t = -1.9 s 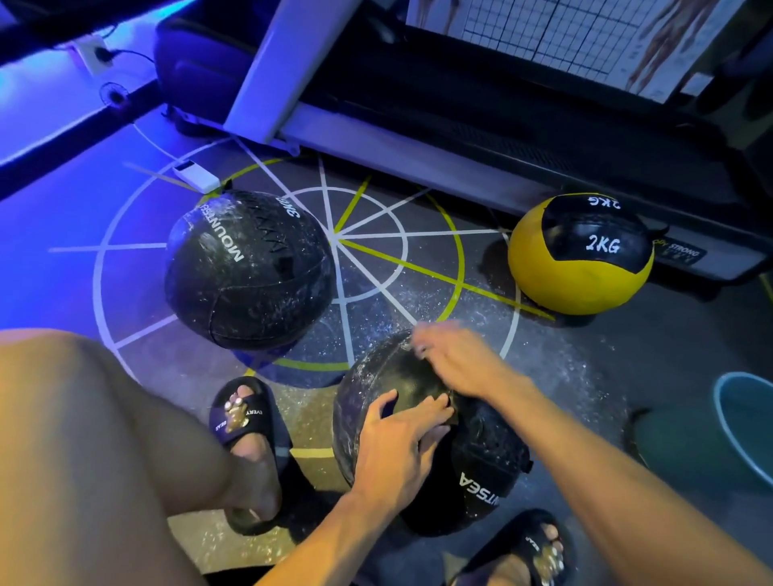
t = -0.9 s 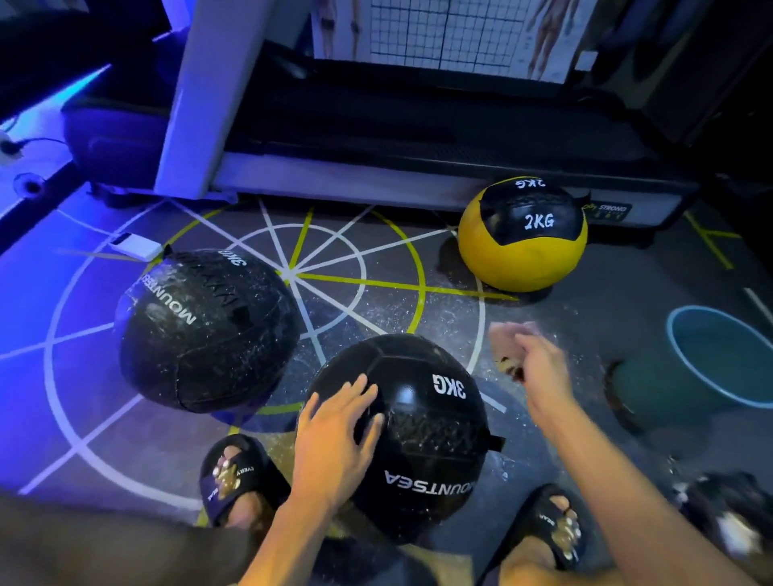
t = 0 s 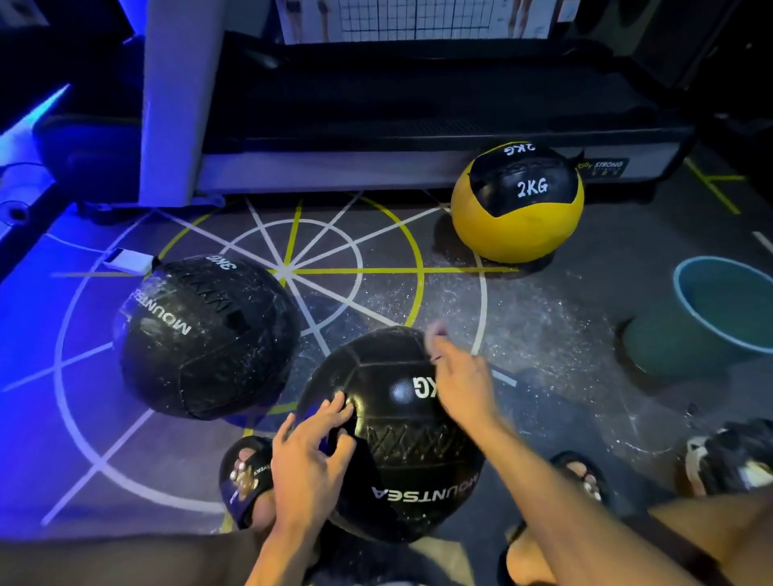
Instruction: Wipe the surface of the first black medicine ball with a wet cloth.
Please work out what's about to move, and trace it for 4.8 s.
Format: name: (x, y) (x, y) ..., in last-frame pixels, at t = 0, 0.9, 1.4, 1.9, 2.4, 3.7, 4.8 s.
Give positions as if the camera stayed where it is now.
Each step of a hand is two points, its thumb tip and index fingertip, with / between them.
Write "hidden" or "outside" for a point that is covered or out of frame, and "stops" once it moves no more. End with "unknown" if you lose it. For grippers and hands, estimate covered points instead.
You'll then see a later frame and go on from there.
pink cloth: (435, 341) (380, 349) (422, 306) (388, 291) (379, 343) (395, 367) (414, 390)
left hand: (348, 432)/(354, 407) (354, 435)/(360, 406) (372, 430)/(360, 407) (388, 425)/(385, 398) (389, 423)/(390, 400) (356, 425)/(351, 379) (348, 413)/(345, 372)
right hand: (450, 350)/(433, 335) (374, 364)/(357, 354) (426, 297)/(413, 292) (388, 303)/(371, 304) (398, 327)/(379, 334) (412, 393)/(390, 361) (418, 421)/(397, 393)

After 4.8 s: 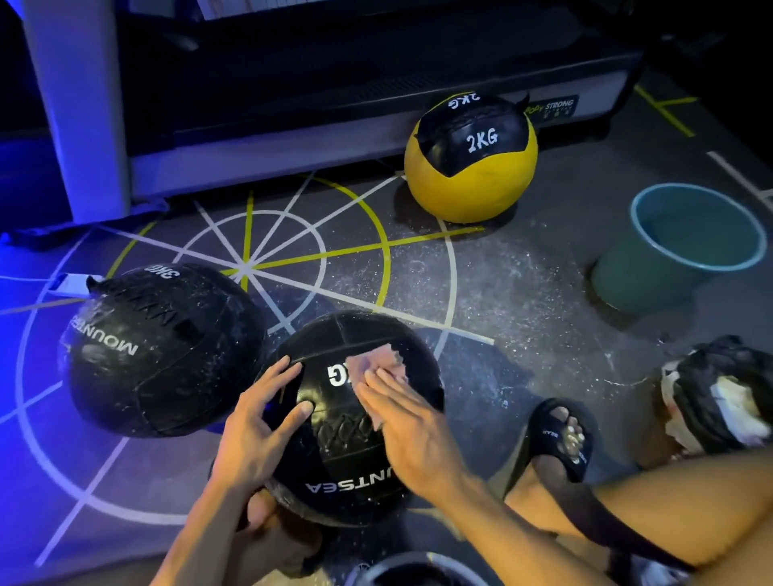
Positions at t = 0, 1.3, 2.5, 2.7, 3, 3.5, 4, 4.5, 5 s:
black 3KG medicine ball: (350, 419) (323, 401) (328, 407) (328, 407) (330, 408) (330, 412) (337, 414) (341, 420) (358, 422)
pink cloth: (376, 371) (400, 350) (416, 360) (419, 379) (430, 398) (421, 351) (422, 337) (434, 365) (430, 348)
left hand: (311, 406)/(303, 364) (361, 372)/(346, 333) (371, 379)/(356, 339) (372, 381)/(358, 342) (372, 379)/(359, 341) (382, 388)/(366, 346) (388, 395)/(360, 339) (348, 397)/(308, 356) (338, 405)/(300, 364)
right hand: (383, 401)/(359, 377) (400, 376)/(397, 349) (410, 392)/(408, 356) (417, 410)/(417, 372) (429, 420)/(424, 396) (421, 380)/(412, 360) (422, 347)/(415, 338) (437, 366)/(432, 350) (420, 359)/(416, 341)

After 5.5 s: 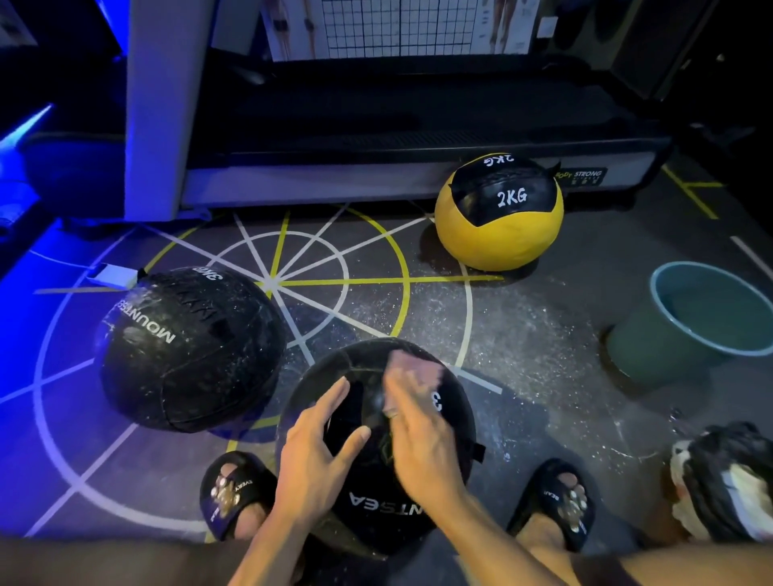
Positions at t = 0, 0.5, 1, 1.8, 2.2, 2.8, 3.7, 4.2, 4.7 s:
black 3KG medicine ball: (377, 447) (386, 450) (389, 448) (390, 444) (396, 446) (399, 447) (401, 428) (410, 423) (410, 423)
pink cloth: (412, 375) (357, 396) (438, 390) (414, 368) (446, 358) (409, 353) (372, 372) (397, 344) (356, 366)
left hand: (371, 428)/(344, 380) (369, 440)/(330, 378) (364, 418)/(337, 369) (362, 416)/(344, 364) (374, 415)/(352, 363) (370, 422)/(342, 367) (384, 480)/(387, 432) (405, 477)/(412, 430) (393, 470)/(409, 427)
right hand: (394, 406)/(388, 373) (366, 435)/(341, 409) (444, 420)/(429, 390) (416, 384)/(396, 366) (446, 351)/(434, 345) (417, 364)/(394, 350) (377, 403)/(359, 392) (407, 357)/(389, 360) (358, 379)/(357, 392)

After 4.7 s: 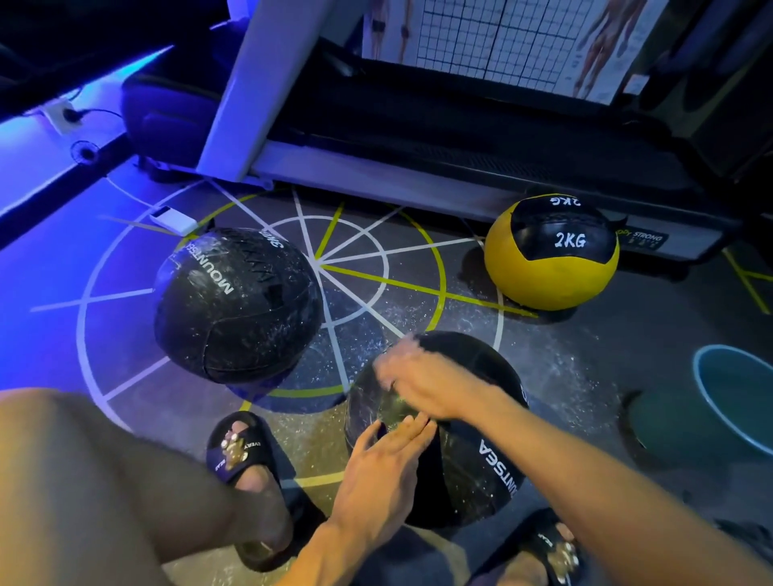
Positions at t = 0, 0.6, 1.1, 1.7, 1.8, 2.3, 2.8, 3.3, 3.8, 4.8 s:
pink cloth: (397, 361) (434, 336) (445, 329) (426, 386) (449, 363) (475, 460) (494, 507) (510, 489) (478, 419) (469, 418)
left hand: (412, 468)/(434, 433) (405, 467)/(435, 441) (402, 470)/(433, 441) (400, 466)/(434, 437) (402, 459)/(437, 433) (379, 429)/(417, 404) (373, 404)/(399, 392) (452, 387)/(454, 339) (424, 408)/(414, 357) (432, 423)/(418, 373)
right hand: (398, 374)/(392, 386) (445, 337)/(429, 343) (458, 329)/(440, 336) (446, 400)/(424, 410) (468, 377)/(444, 375) (499, 451)/(473, 458) (510, 469)/(489, 477) (537, 464)/(526, 476) (472, 416)/(473, 415) (467, 420)/(469, 427)

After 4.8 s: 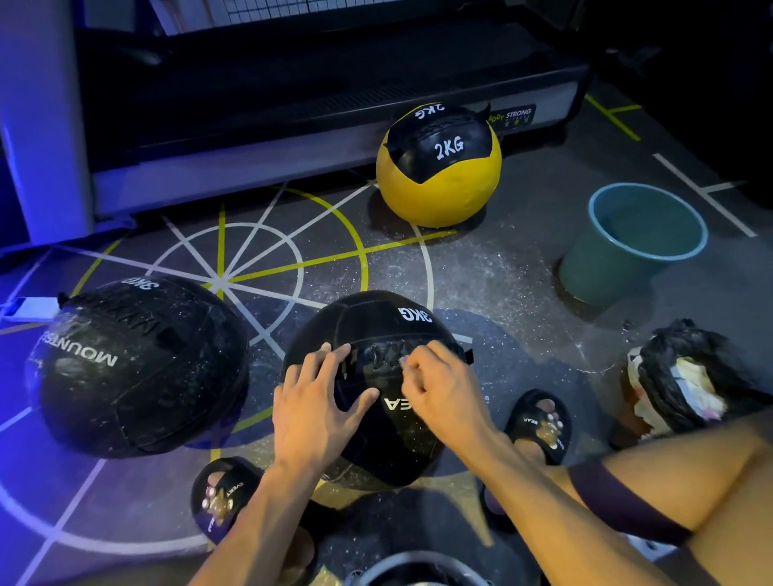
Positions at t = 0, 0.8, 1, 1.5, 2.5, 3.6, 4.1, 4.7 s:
black 3KG medicine ball: (374, 390) (382, 389) (384, 389) (381, 390) (352, 397) (358, 392) (366, 392) (371, 394)
pink cloth: (408, 364) (413, 375) (413, 368) (407, 422) (393, 387) (399, 324) (402, 317) (394, 318)
left hand: (376, 386)/(345, 346) (389, 386)/(359, 345) (395, 384)/(365, 343) (351, 368)/(351, 344) (305, 390)/(291, 372) (319, 384)/(302, 366) (340, 381)/(322, 364) (350, 387)/(331, 370)
right hand: (407, 366)/(411, 372) (411, 361)/(415, 372) (406, 364)/(411, 374) (396, 379)/(397, 383) (377, 393)/(372, 388) (401, 323)/(396, 321) (403, 316)/(399, 315) (400, 314)/(397, 317)

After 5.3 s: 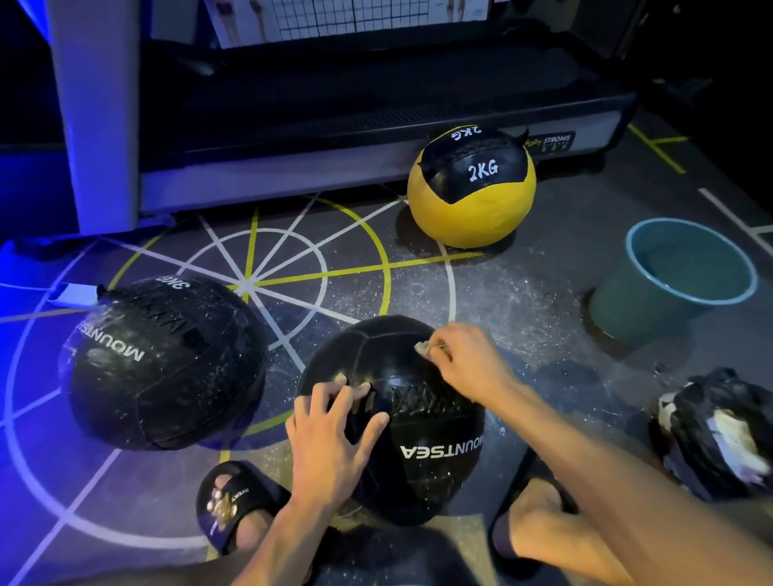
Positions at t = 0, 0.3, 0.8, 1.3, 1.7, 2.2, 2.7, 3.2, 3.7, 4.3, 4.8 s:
black 3KG medicine ball: (391, 419) (394, 419) (391, 421) (386, 418) (388, 419) (367, 414) (372, 396) (377, 395) (373, 399) (381, 393) (395, 378)
pink cloth: (426, 350) (430, 347) (461, 357) (395, 343) (345, 357) (419, 346) (375, 403) (374, 380) (374, 413) (411, 451) (394, 417)
left hand: (384, 413)/(367, 392) (388, 410)/(372, 390) (387, 413)/(372, 391) (389, 414)/(373, 393) (385, 417)/(368, 401) (330, 397)/(321, 376) (333, 357)/(312, 352) (347, 365)/(317, 371) (337, 374)/(312, 374) (368, 355)/(333, 334) (396, 325)/(357, 299)
right hand: (432, 344)/(431, 350) (436, 339)/(433, 346) (460, 321)/(455, 322) (380, 364)/(361, 355) (329, 377)/(317, 383) (431, 352)/(415, 348) (372, 432)/(348, 430) (365, 403)/(357, 392) (382, 454)/(354, 447) (422, 485)/(420, 497) (381, 432)/(365, 421)

